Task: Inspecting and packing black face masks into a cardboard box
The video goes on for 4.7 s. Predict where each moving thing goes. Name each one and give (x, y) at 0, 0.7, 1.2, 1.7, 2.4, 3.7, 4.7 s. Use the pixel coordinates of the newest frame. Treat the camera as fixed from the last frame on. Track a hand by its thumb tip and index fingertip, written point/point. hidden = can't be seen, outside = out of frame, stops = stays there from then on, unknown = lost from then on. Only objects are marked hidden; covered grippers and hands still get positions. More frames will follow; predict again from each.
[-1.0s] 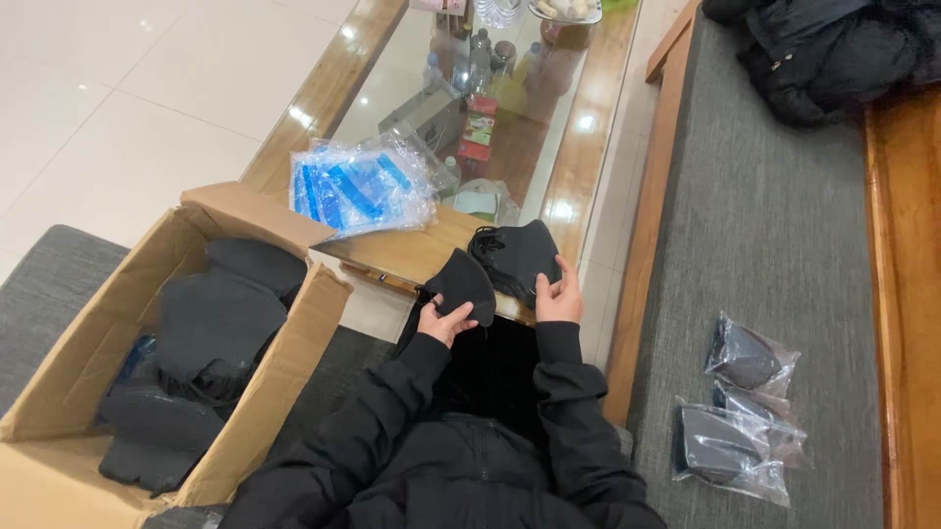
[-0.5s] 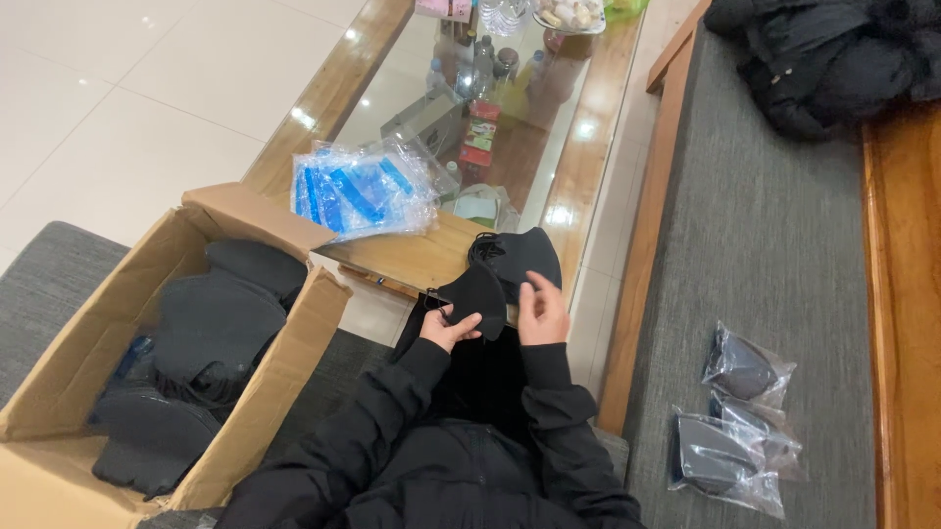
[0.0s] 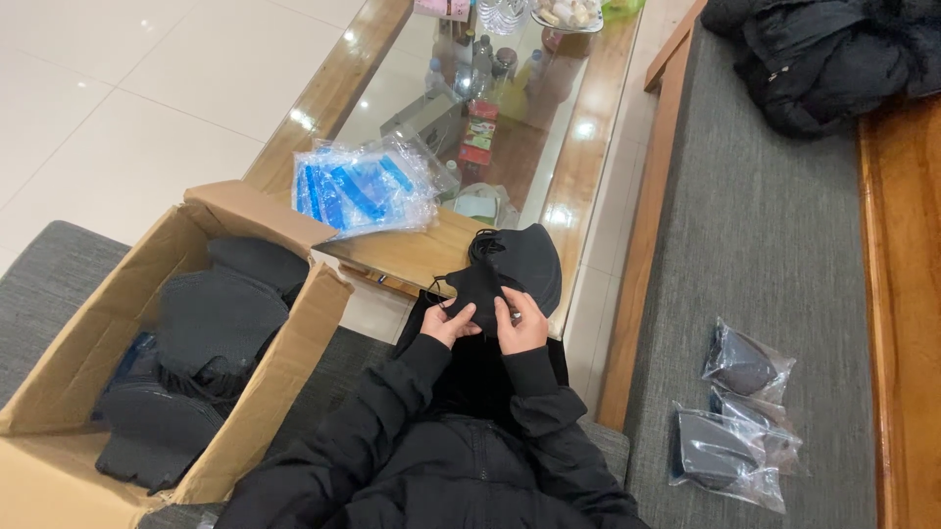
single black face mask: (478, 294) (521, 255) hidden hidden hidden hidden hidden
stack of black face masks: (526, 263) (526, 263) (512, 257) (513, 256) (512, 261) (506, 262) (513, 266)
left hand: (478, 307)/(473, 303) (474, 303)/(473, 296) (473, 303)/(474, 295) (472, 303)/(475, 295) (471, 304)/(475, 296) (504, 282)/(512, 247) (504, 284)/(521, 251)
right hand: (498, 298)/(499, 289) (534, 270)/(546, 256) (541, 270)/(556, 255) (540, 271)/(558, 254) (534, 271)/(560, 258) (516, 286)/(527, 264) (523, 291)/(536, 266)

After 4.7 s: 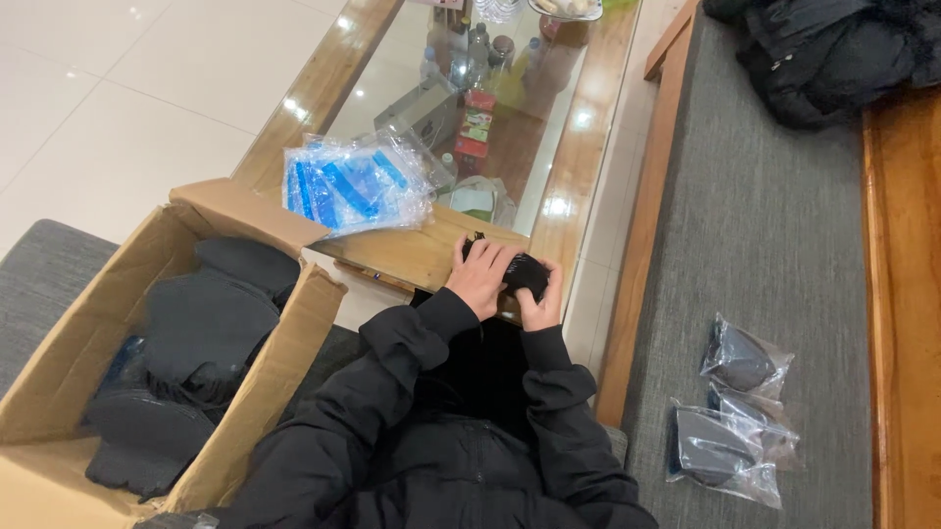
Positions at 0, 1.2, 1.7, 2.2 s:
left hand: (504, 282)/(521, 248) (505, 281)/(532, 247) (506, 286)/(533, 247) (518, 281)/(470, 223)

